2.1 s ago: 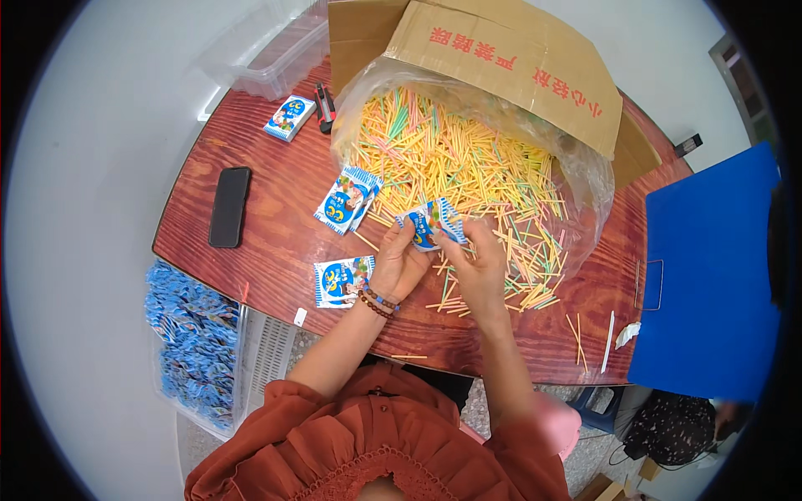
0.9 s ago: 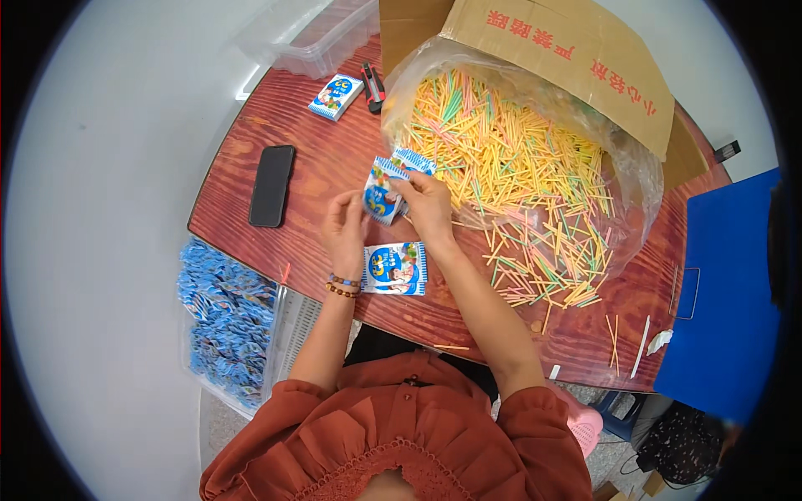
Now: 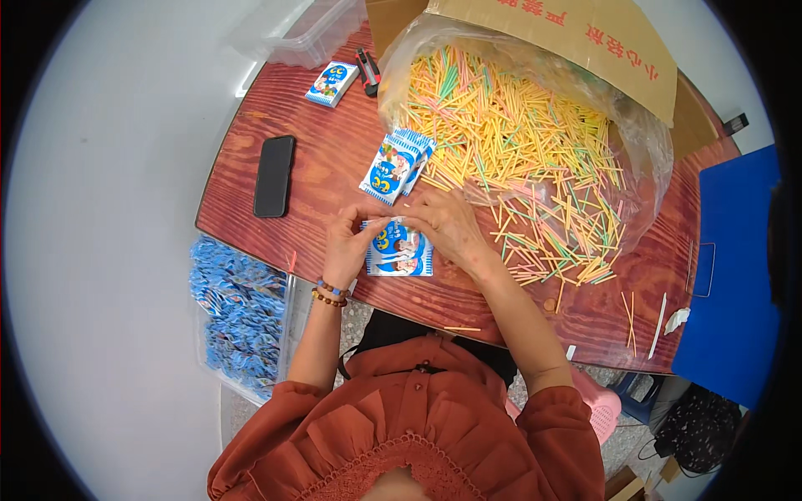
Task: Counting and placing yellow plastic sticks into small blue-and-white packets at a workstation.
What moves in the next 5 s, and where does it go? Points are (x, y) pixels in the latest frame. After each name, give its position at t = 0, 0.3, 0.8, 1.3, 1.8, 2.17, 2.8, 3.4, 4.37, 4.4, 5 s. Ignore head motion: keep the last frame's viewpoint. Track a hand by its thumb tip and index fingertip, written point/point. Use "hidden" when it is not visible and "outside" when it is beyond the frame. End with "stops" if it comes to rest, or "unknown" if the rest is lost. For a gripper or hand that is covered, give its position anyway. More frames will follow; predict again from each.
blue-and-white packet: (399, 239) (404, 223) (464, 220) (483, 229) (487, 234) (477, 223) (464, 219) (475, 221) (489, 222) (489, 222) (496, 204)
bunch of yellow plastic sticks: hidden hidden hidden hidden hidden hidden (591, 142) (598, 146) (559, 205) (556, 206) (546, 201)
left hand: (380, 218)/(383, 210) (384, 214)/(383, 204) (436, 206)/(440, 201) (459, 213)/(460, 209) (458, 219)/(465, 222) (441, 206)/(453, 217) (433, 207)/(442, 214) (445, 210)/(454, 215) (461, 205)/(477, 207) (461, 206)/(477, 207) (468, 193)/(487, 186)
right hand: (413, 222)/(407, 214) (420, 208)/(415, 206) (473, 212)/(471, 210) (493, 220)/(490, 216) (496, 228)/(492, 235) (575, 161)/(578, 159) (571, 158)/(575, 145) (591, 154)/(586, 154) (560, 197)/(545, 187) (559, 197)/(543, 187) (543, 196)/(535, 161)

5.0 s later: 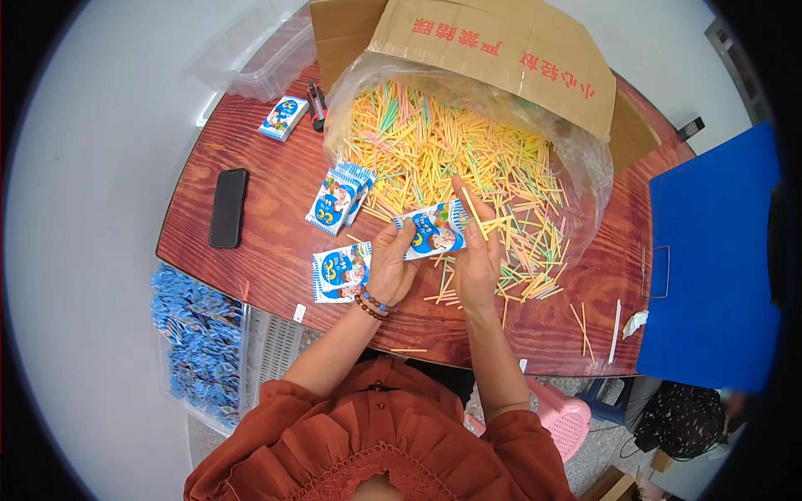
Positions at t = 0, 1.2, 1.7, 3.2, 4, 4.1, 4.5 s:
blue-and-white packet: (431, 230) (441, 200) (430, 206) (328, 195) stops
blue-and-white packet: (341, 267) (341, 267) (341, 267) (350, 260) (394, 262) (395, 264) (410, 258)
left hand: (405, 221)/(424, 214) (412, 196)/(435, 183) (351, 201)/(365, 186) (340, 251)/(332, 246) (381, 250)/(383, 250) (382, 251)/(384, 250) (396, 249)/(398, 245)
right hand: (473, 220)/(466, 187) (465, 215)/(464, 209) (454, 219)/(448, 212) (371, 248)/(374, 243) (412, 254)/(410, 252) (415, 257)/(412, 256) (428, 254)/(426, 255)

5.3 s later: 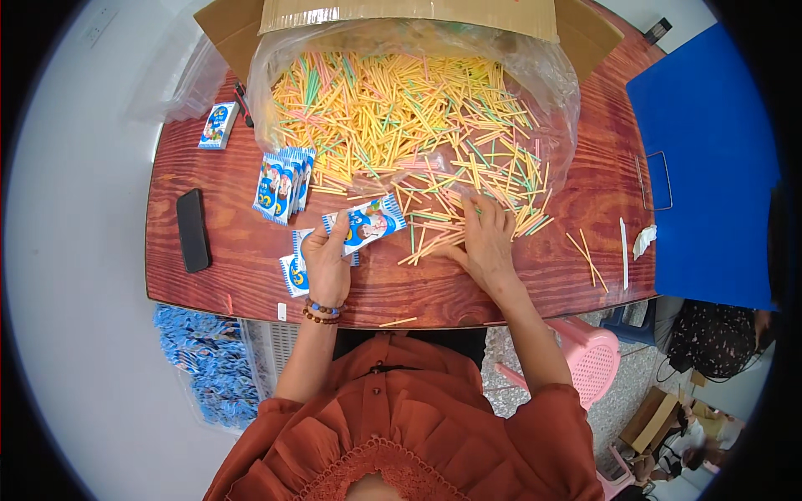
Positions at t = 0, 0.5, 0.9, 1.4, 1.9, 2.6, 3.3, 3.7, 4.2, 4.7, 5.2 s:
blue-and-white packet: (366, 223) (358, 225) (360, 227) (364, 226) (397, 211) (338, 211) (339, 214) (342, 215) (342, 215) (354, 212) (359, 212)
bunch of yellow plastic sticks: hidden (454, 216) (451, 206) (469, 175) (482, 152) (421, 204) (419, 193) (452, 183) (456, 193) (449, 182) (497, 148)
left hand: (338, 216)/(350, 215) (334, 220)/(344, 216) (338, 222)/(347, 216) (342, 221)/(349, 216) (373, 205)/(385, 203) (315, 210)/(327, 203) (318, 213)/(327, 205) (320, 213)/(330, 204) (319, 215)/(330, 207) (332, 210)/(343, 207) (335, 208)/(348, 203)
right hand: (439, 252)/(466, 199) (451, 243)/(453, 199) (455, 213)/(452, 198) (474, 185)/(467, 180) (483, 145)/(473, 140) (428, 223)/(425, 191) (422, 203)/(421, 195) (454, 189)/(454, 183) (475, 225)/(455, 178) (450, 194)/(445, 180) (489, 139)/(484, 129)

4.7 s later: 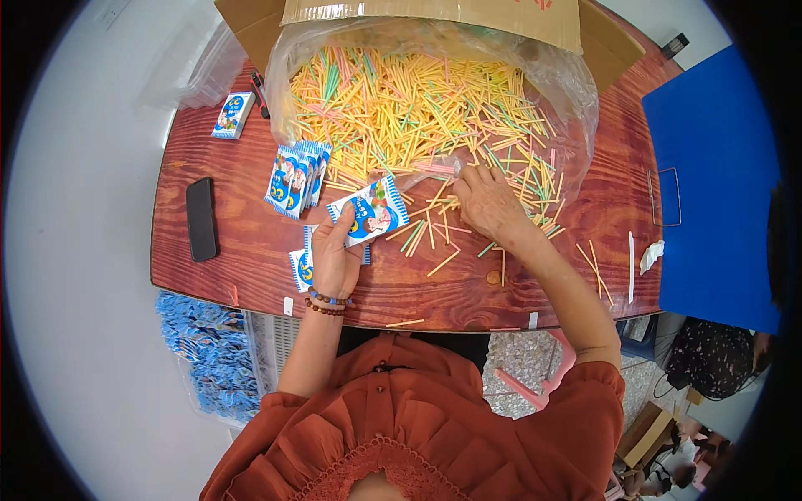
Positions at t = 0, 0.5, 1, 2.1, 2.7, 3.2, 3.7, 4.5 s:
blue-and-white packet: (370, 210) (374, 210) (410, 200) (416, 191) (407, 186) (355, 176) (271, 199) (277, 194)
bunch of yellow plastic sticks: (465, 185) (515, 155) (527, 137) (447, 180) hidden hidden hidden hidden
left hand: (346, 207)/(358, 204) (350, 204)/(363, 200) (386, 193)/(399, 188) (388, 185)/(412, 177) (384, 182)/(406, 168) (331, 181)/(349, 165) (250, 211)/(252, 199) (320, 234)/(305, 209)
right hand: (465, 198)/(461, 183) (508, 146)/(503, 135) (533, 129)/(522, 123) (469, 157)/(439, 160) (447, 148)/(426, 125) (375, 182)/(370, 166) (294, 180)/(300, 191) (349, 223)/(355, 218)

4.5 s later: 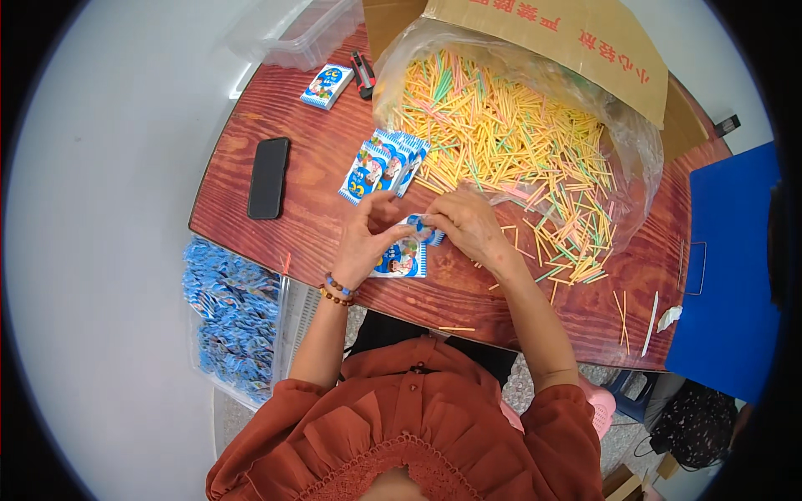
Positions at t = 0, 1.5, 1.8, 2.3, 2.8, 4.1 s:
blue-and-white packet: (415, 232) (480, 218) (469, 213) (472, 213) (480, 208) (496, 203)
bunch of yellow plastic sticks: hidden hidden (579, 133) (591, 145) (583, 158) (539, 197)
left hand: (399, 223)/(389, 195) (451, 207)/(459, 207) (439, 203)/(448, 202) (446, 206)/(457, 205) (453, 202)/(465, 204) (478, 195)/(492, 191)
right hand: (430, 220)/(436, 217) (584, 153)/(587, 144) (576, 148)/(580, 136) (580, 156)/(585, 143) (582, 149)/(569, 148) (534, 194)/(520, 183)

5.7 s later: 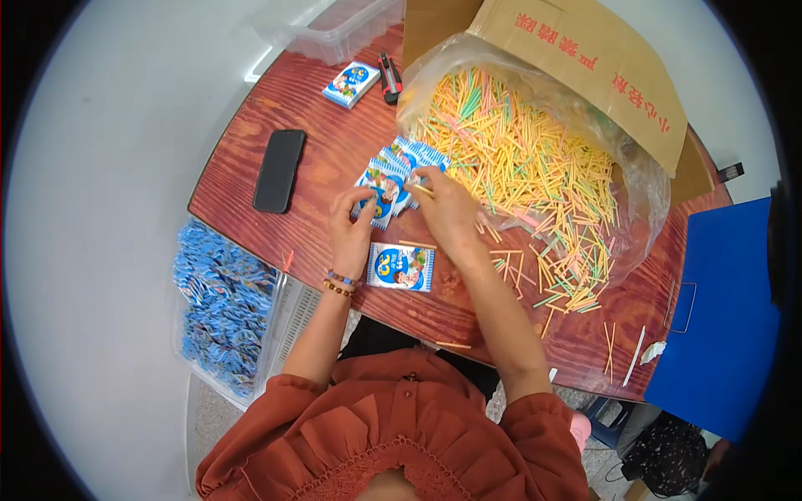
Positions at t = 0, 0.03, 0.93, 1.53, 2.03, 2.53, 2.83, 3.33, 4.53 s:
blue-and-white packet: (401, 267) (401, 267) (450, 234) (501, 236) (501, 231) (501, 229) (501, 228) (512, 225) (511, 231)
bunch of yellow plastic sticks: hidden hidden hidden hidden hidden (585, 165) (592, 168) (613, 201) (567, 223)
left hand: (370, 201)/(370, 191) (373, 204)/(372, 193) (423, 213)/(417, 196) (478, 218)/(481, 217) (469, 214)/(477, 217) (471, 218)/(479, 217) (473, 216)/(479, 214) (479, 209)/(491, 210) (480, 212)/(497, 211)
right hand: (415, 191)/(425, 188) (419, 194)/(429, 188) (453, 241)/(460, 227) (514, 223)/(509, 223) (583, 171)/(587, 170) (564, 178)/(573, 164) (585, 171)/(591, 165) (613, 192)/(609, 186) (576, 216)/(567, 203)

